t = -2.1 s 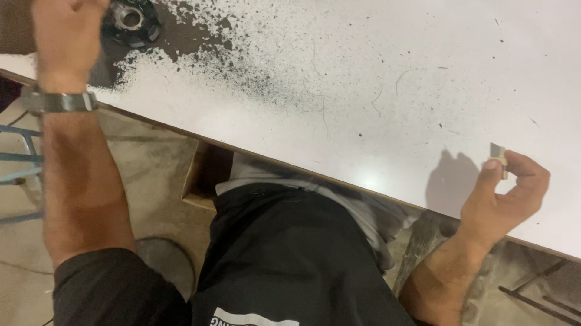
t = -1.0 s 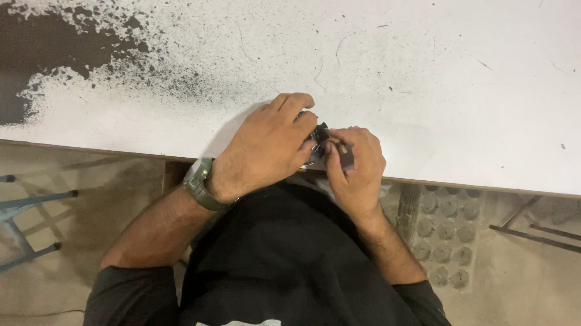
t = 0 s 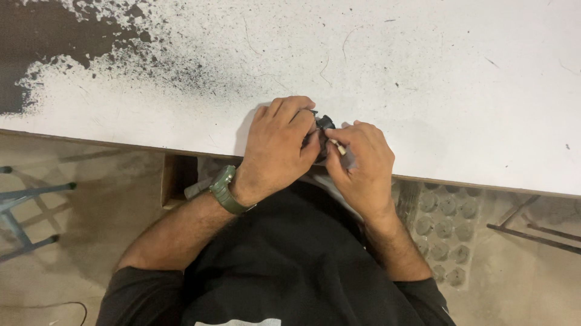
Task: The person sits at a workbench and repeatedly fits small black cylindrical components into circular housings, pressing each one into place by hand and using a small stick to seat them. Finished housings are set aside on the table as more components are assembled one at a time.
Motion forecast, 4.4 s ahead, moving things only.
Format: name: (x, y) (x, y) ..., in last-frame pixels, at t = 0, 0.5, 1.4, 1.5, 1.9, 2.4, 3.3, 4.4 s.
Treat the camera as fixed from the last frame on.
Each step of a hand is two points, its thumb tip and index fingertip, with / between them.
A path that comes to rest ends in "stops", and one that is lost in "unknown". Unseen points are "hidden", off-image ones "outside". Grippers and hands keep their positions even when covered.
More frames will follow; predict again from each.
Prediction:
left hand: (314, 135)/(309, 127) (311, 138)/(308, 128) (315, 136)/(307, 133) (315, 134)/(305, 133) (312, 135)/(304, 134) (311, 138)/(308, 130) (314, 134)/(306, 134) (311, 137)/(310, 114)

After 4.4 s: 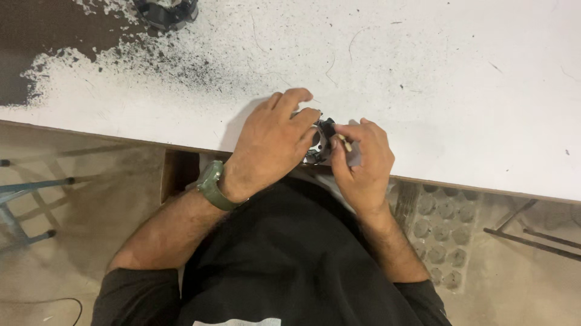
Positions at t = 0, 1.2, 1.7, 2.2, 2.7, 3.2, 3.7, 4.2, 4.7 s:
small blade with taped handle: (344, 142) (342, 151) (344, 156) (342, 151) (340, 153) (488, 118) (373, 127) (344, 139) (342, 141)
black notched circular housing: (318, 139) (319, 141) (320, 144) (321, 141) (320, 137) (459, 107) outside hidden hidden
black notched circular housing: (166, 10) (166, 10) (166, 10) (166, 10) (166, 10) outside (260, 81) (318, 136) (315, 131)
left hand: (314, 136)/(314, 114) (310, 143)/(310, 131) (316, 134)/(314, 126) (310, 140)/(311, 125) (313, 145)/(311, 132) (231, 49)/(194, 5) (260, 121)/(252, 39) (321, 166)/(305, 125) (286, 117)/(280, 106)
right hand: (338, 139)/(340, 129) (332, 146)/(333, 139) (335, 149)/(338, 144) (333, 145)/(335, 136) (329, 141)/(330, 135) (477, 119)/(488, 112) (372, 132)/(376, 125) (338, 138)/(343, 128) (334, 140)/(341, 129)

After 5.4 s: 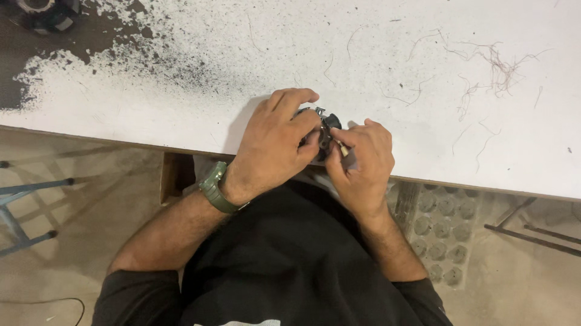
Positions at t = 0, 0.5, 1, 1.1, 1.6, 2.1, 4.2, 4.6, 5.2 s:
small blade with taped handle: (341, 147) (346, 147) (347, 149) (347, 148) (349, 149) (346, 136) (537, 6) (253, 101) (351, 127)
black notched circular housing: (41, 10) (41, 10) (41, 10) (41, 10) (41, 10) (41, 10) (41, 10) (41, 10) outside
right hand: (334, 143)/(337, 132) (337, 143)/(340, 133) (338, 143)/(339, 134) (339, 143)/(340, 134) (341, 141)/(342, 133) (337, 132)/(339, 122) outside (249, 104)/(249, 97) (351, 137)/(357, 127)

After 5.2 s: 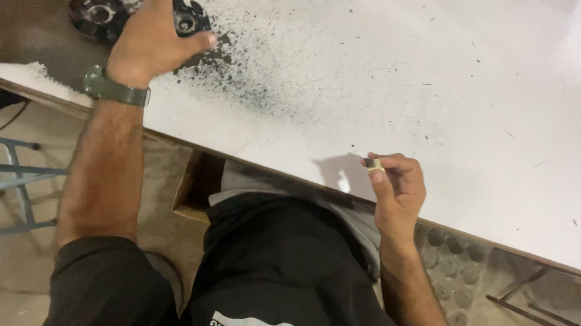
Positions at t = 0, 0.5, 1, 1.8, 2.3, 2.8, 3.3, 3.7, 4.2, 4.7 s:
small blade with taped handle: (374, 165) (404, 170) (358, 180) (360, 187) (362, 189) (359, 188) (363, 181) (360, 186) (359, 187) (531, 181)
black notched circular housing: (185, 22) (314, 125) (345, 171) (349, 169) (350, 169) (347, 168) (342, 170) (346, 174) (347, 173) (518, 152)
left hand: (213, 43)/outside (311, 149)/(329, 86) (338, 178)/(342, 159) (337, 179)/(337, 170) (341, 171)/(339, 165) (341, 171)/(337, 161) (331, 168)/(336, 160) (337, 164)/(337, 156) (331, 170)/(336, 156) (275, 64)/(274, 31)
right hand: (373, 174)/(379, 166) (405, 176)/(416, 169) (352, 181)/(363, 172) (354, 184)/(360, 175) (355, 186)/(361, 177) (355, 185)/(358, 175) (357, 176)/(362, 168) (352, 179)/(356, 171) (351, 179)/(354, 172) (518, 193)/(529, 179)

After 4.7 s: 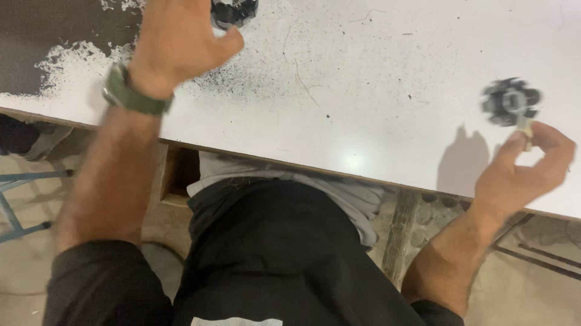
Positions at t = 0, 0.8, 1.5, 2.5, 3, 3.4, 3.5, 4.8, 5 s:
small blade with taped handle: (525, 130) (346, 152) (347, 144) (344, 161) (351, 155) (348, 152) (347, 152) (341, 158) (341, 158)
black notched circular housing: (232, 10) (325, 133) (332, 134) (334, 138) (328, 143) (325, 141) (326, 141) stops
left hand: (234, 29)/outside (325, 151)/(309, 119) (321, 137)/(320, 124) (317, 145)/(316, 137) (320, 141)/(321, 119) (316, 125)/(316, 118) (316, 127)/(317, 119) (312, 143)/(314, 130) (310, 144)/(314, 132)
right hand: (511, 145)/(523, 130) (341, 151)/(347, 139) (340, 143)/(346, 131) (335, 155)/(339, 146) (343, 151)/(347, 141) (339, 147)/(343, 139) (338, 146)/(343, 139) (333, 151)/(333, 143) (331, 151)/(333, 142)

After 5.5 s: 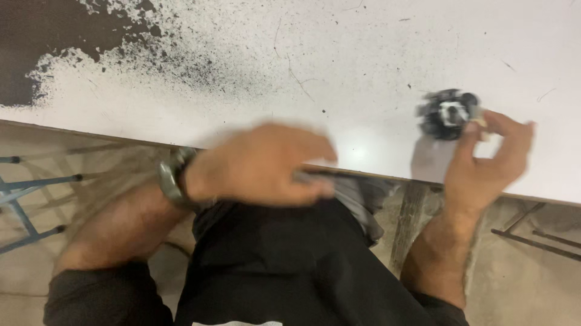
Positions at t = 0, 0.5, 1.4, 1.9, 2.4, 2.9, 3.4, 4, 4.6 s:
small blade with taped handle: (478, 123) (433, 135) (350, 140) (343, 152) (344, 153) (346, 154) (351, 146) (345, 143) (346, 152)
black notched circular housing: hidden (297, 13) (314, 142) (325, 143) (326, 138) (329, 135) (319, 142) (316, 141) (321, 146)
left hand: (325, 176)/(326, 147) (298, 59)/(305, 10) (288, 148)/(286, 140) (319, 148)/(317, 133) (324, 148)/(319, 139) (321, 143)/(316, 140) (315, 141)/(311, 112) (311, 133)/(312, 120) (315, 131)/(314, 122)
right hand: (464, 123)/(471, 117) (428, 137)/(436, 133) (340, 139)/(345, 129) (338, 154)/(342, 144) (338, 150)/(339, 140) (339, 150)/(339, 140) (345, 144)/(347, 136) (337, 139)/(340, 131) (337, 146)/(340, 138)

